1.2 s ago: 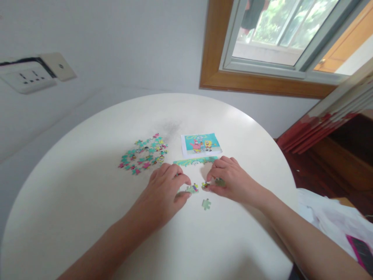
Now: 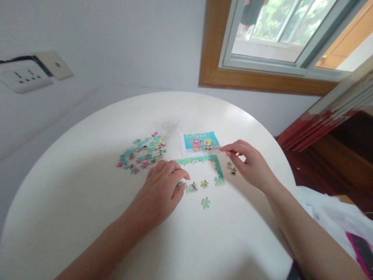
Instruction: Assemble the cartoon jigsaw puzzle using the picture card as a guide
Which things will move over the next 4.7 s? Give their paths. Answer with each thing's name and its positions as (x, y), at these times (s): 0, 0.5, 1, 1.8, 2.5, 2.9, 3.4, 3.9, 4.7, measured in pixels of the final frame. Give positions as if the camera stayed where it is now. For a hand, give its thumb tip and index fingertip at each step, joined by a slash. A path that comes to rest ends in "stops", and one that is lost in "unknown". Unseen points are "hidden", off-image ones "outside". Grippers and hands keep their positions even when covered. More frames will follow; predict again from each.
left hand: (181, 183)/(188, 181) (180, 184)/(189, 182) (184, 186)/(190, 182) (190, 189)/(192, 185) (191, 190)/(192, 185) (175, 177)/(184, 173) (182, 183)/(189, 181) (188, 190)/(191, 180) (190, 189)/(192, 182)
right hand: (231, 154)/(220, 151) (233, 151)/(223, 149) (222, 165)/(215, 161) (203, 189)/(202, 184) (205, 186)/(201, 189) (227, 154)/(219, 152) (234, 148)/(228, 145) (232, 155)/(225, 154) (233, 155)/(225, 153)

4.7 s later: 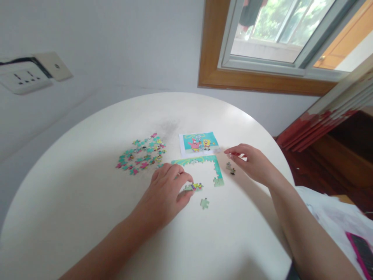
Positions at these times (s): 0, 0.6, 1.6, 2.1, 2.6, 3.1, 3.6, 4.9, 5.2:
gray-green patterned puzzle piece: (228, 166) (228, 166) (228, 166) (204, 181) (204, 185) stops
right hand: (232, 155)/(225, 154) (238, 164)/(233, 164) (231, 165)/(230, 164) (209, 181)/(204, 182) (209, 179)/(204, 179) (209, 186)/(204, 180) (212, 180)/(206, 180) (241, 171)/(236, 170) (231, 170)/(226, 167)

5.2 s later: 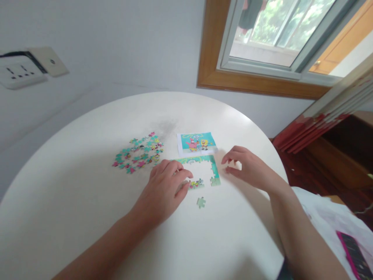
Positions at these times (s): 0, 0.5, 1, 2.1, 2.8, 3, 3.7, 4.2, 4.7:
left hand: (186, 182)/(192, 179) (186, 183)/(192, 180) (185, 184)/(193, 180) (175, 184)/(184, 183) (185, 186)/(191, 180) (194, 189)/(195, 181) (192, 188)/(194, 183) stops
right hand: (227, 169)/(223, 167) (210, 204)/(208, 203) (214, 198)/(213, 198) (206, 186)/(201, 184) (234, 154)/(226, 153) (237, 163)/(231, 164) (231, 172)/(228, 168) (229, 170)/(228, 168) (228, 165)/(228, 165)

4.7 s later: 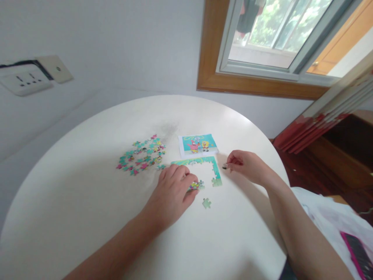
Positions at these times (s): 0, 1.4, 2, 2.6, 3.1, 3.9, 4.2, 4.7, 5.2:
green puzzle piece with black patch: (225, 166) (207, 184) stops
teal, black and white puzzle piece: hidden hidden hidden (140, 152) (163, 149) (209, 168) (209, 171) (210, 173) (209, 175)
left hand: (195, 190)/(196, 185) (137, 149)/(137, 145) (145, 148)/(142, 147) (147, 149)/(141, 147) (162, 148)/(161, 150) (211, 169)/(207, 168) (199, 176)/(202, 175) (196, 185)/(201, 181) (198, 187)/(199, 184)
right hand: (229, 166)/(229, 166) (211, 180)/(207, 182) (215, 172)/(210, 173) (217, 168)/(212, 169) (215, 167)/(212, 170) (213, 165)/(216, 175) (211, 167)/(213, 175) (212, 169)/(212, 173) (212, 171)/(211, 174)

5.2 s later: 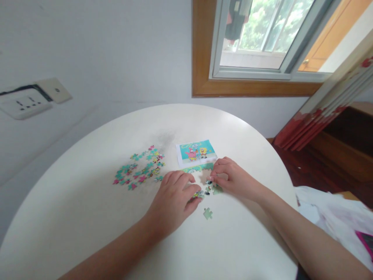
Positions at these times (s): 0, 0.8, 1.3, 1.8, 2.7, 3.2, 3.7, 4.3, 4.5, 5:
teal, black and white puzzle piece: (209, 183) (204, 189) (198, 186) (198, 187) (199, 189) (200, 189) (204, 190) stops
left hand: (199, 197)/(200, 194) (201, 194)/(202, 186) (194, 189)/(196, 183) (194, 190)/(196, 184) (195, 191)/(197, 185) (197, 192)/(198, 186) (203, 193)/(202, 188) (202, 194)/(202, 190) stops
right hand: (212, 178)/(211, 182) (207, 183)/(208, 189) (211, 185)/(208, 185) (210, 194)/(210, 188) (211, 195)/(206, 191) (209, 183)/(210, 188) (207, 186)/(211, 191) (211, 195)/(207, 188) (210, 196)/(207, 191) (213, 195)/(209, 189)

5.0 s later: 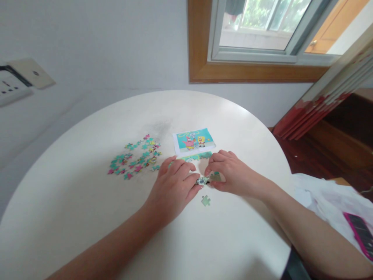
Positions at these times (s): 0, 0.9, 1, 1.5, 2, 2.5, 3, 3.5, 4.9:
pale green puzzle piece: (206, 201) (206, 201) (206, 201) (206, 201) (206, 201) (206, 201) (206, 201) (206, 201) (213, 198)
left hand: (200, 184)/(200, 179) (200, 184)/(200, 179) (199, 185)/(199, 179) (196, 185)/(196, 182) (195, 185)/(196, 182) (195, 185)/(196, 182) (195, 185)/(196, 181) (194, 183)/(195, 181) (187, 176)/(190, 174)
right hand: (211, 184)/(206, 178) (211, 183)/(206, 177) (211, 183)/(206, 177) (206, 184)/(202, 181) (207, 185)/(204, 182) (210, 182)/(205, 182) (211, 176)/(205, 179) (212, 179)/(209, 180) (219, 199)/(212, 194)

